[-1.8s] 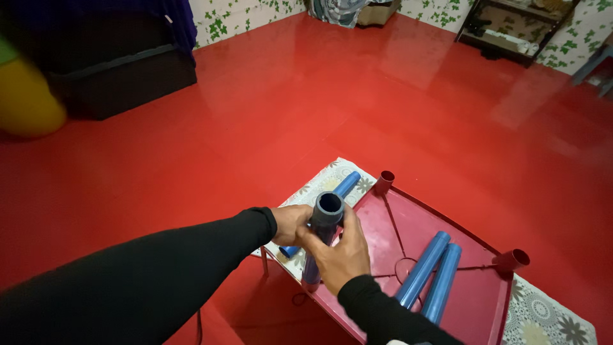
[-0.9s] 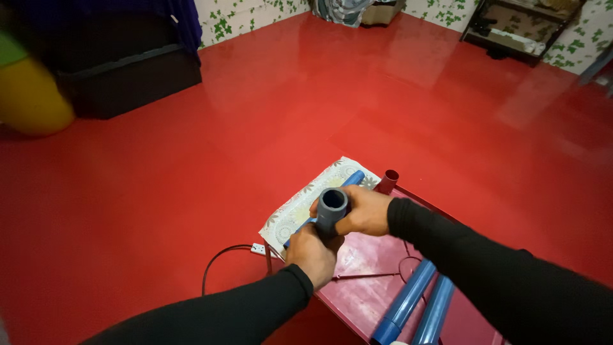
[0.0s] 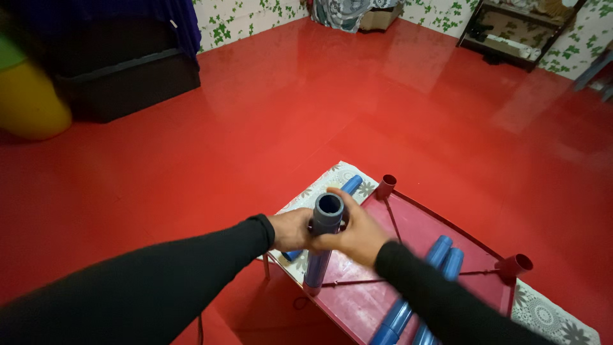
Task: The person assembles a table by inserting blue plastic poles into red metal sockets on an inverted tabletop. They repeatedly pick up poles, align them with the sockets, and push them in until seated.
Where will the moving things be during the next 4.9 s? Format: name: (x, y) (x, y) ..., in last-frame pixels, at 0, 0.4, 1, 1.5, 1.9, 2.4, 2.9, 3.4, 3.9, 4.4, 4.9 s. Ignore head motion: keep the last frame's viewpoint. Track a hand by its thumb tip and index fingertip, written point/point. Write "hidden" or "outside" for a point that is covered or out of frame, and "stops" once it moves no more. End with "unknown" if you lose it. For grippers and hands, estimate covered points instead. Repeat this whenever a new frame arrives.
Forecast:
blue plastic pole: (320, 251) (318, 252) (321, 248) (320, 246) (322, 249) (321, 250) (323, 241) (340, 203) (381, 219) (420, 265) (442, 254)
left hand: (320, 253)/(334, 236) (316, 257)/(333, 240) (347, 244)/(328, 223) (332, 260)/(330, 218) (315, 250)/(323, 240) (313, 253)/(326, 238) (340, 236)/(327, 224) (353, 192)/(335, 180) (390, 223)/(382, 198) (429, 267)/(419, 260) (446, 251)/(433, 249)
right hand: (317, 243)/(326, 188) (307, 228)/(324, 217) (329, 230)/(309, 213) (338, 231)/(305, 214) (312, 231)/(328, 187) (310, 228)/(329, 213) (330, 217)/(325, 201) (352, 154)/(346, 136) (419, 133)/(416, 135) (451, 178)/(453, 193) (453, 241)/(440, 247)

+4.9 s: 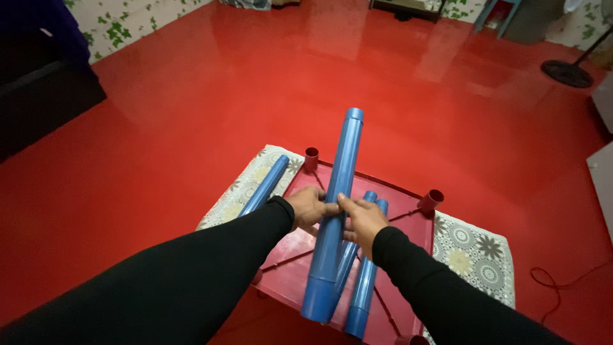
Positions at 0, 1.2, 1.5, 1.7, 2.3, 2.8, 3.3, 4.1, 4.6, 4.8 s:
blue plastic pole: (335, 211) (326, 227) (325, 235) (324, 237) (322, 247) (324, 249) stops
left hand: (340, 207)/(336, 208) (328, 224)/(331, 220) (327, 235)/(326, 229) (327, 238)/(325, 231) (327, 251)/(321, 242) (329, 252)/(322, 247) (323, 242)/(315, 230) (323, 240)/(323, 191) (329, 242)/(328, 191) (328, 235)/(323, 186)
right hand: (341, 196)/(337, 204) (328, 224)/(330, 226) (328, 232)/(335, 233) (326, 235)/(332, 237) (321, 243)/(326, 250) (324, 247)/(331, 248) (326, 241)/(342, 234) (341, 242)/(383, 203) (347, 246)/(388, 202) (345, 240)/(382, 196)

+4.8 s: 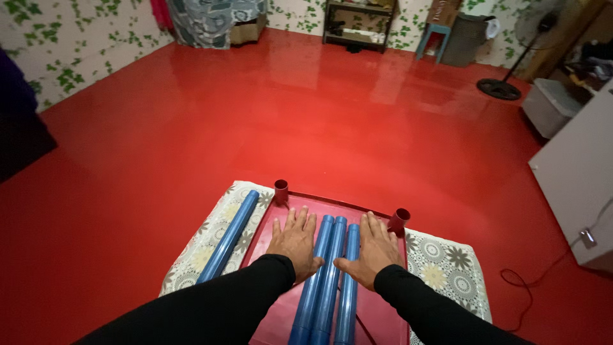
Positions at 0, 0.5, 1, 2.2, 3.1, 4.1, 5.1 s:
blue plastic pole with notched end: (230, 238) (230, 238) (230, 238) (220, 232) (230, 227) (271, 127) (280, 146)
left hand: (321, 262)/(310, 213) (269, 237)/(246, 194) (212, 229)/(187, 192) (210, 239)/(202, 229) (209, 239)/(206, 232) (248, 181)/(243, 156) (280, 178)/(271, 159)
right hand: (338, 264)/(366, 216) (289, 240)/(306, 185) (236, 230)/(253, 180) (215, 225)/(237, 219) (232, 244)/(226, 236) (251, 138)/(266, 143) (270, 126)/(280, 118)

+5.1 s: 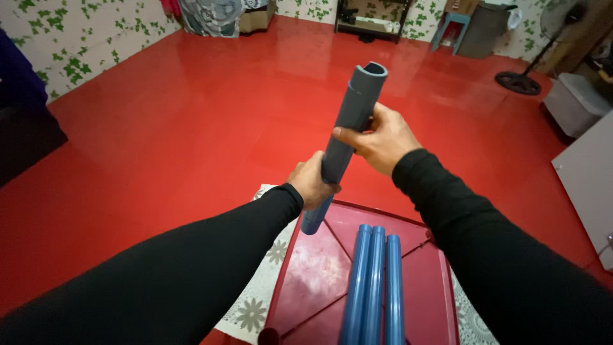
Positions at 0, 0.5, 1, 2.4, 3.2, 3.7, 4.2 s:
blue plastic pole with notched end: (339, 153) (338, 142) (329, 121) (321, 128) (319, 131) stops
left hand: (337, 189)/(325, 167) (347, 146)/(336, 125) (337, 124)/(332, 109) (329, 132)/(322, 120) (329, 136)/(318, 123) (330, 115)/(321, 108) (330, 113)/(320, 103)
right hand: (340, 135)/(347, 123) (334, 125)/(338, 110) (327, 108)/(335, 95) (318, 115)/(326, 107) (320, 105)/(326, 84) (323, 96)/(326, 76) (321, 95)/(333, 86)

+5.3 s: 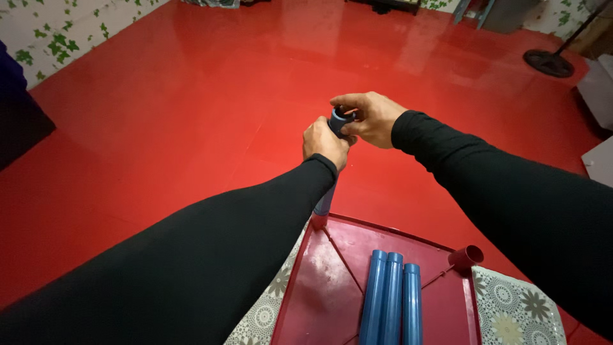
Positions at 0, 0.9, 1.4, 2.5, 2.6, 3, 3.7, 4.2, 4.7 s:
left hand: (354, 139)/(333, 130) (348, 146)/(349, 128) (352, 143)/(340, 129) (347, 147)/(354, 136) (338, 145)/(346, 135) (347, 147)/(350, 134) (353, 152)/(332, 138) (346, 155)/(328, 138) (334, 153)/(338, 135)
right hand: (344, 130)/(333, 102) (336, 126)/(358, 113) (337, 134)/(334, 96) (337, 132)/(352, 113) (337, 130)/(356, 116) (333, 126)/(358, 123) (350, 142)/(331, 118) (347, 144)/(337, 118) (333, 137)/(350, 117)

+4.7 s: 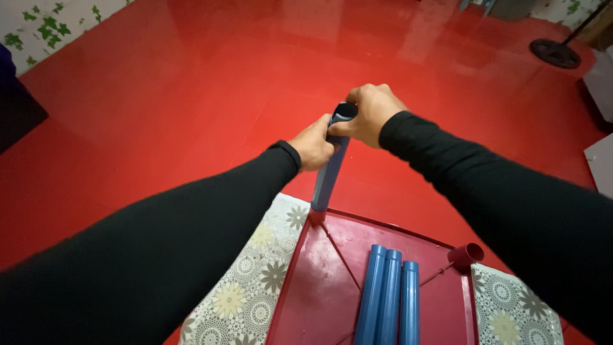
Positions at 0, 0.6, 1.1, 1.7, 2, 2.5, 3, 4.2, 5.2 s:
left hand: (333, 147)/(338, 128) (355, 150)/(333, 131) (357, 145)/(336, 140) (342, 150)/(342, 145) (342, 153)/(345, 138) (357, 151)/(332, 134) (348, 149)/(326, 135) (355, 148)/(332, 122) (337, 147)/(338, 132)
right hand: (332, 131)/(351, 109) (341, 136)/(353, 99) (347, 139)/(333, 111) (334, 133)/(345, 114) (330, 130)/(349, 113) (347, 141)/(324, 104) (343, 140)/(327, 111) (343, 142)/(329, 96) (335, 134)/(349, 109)

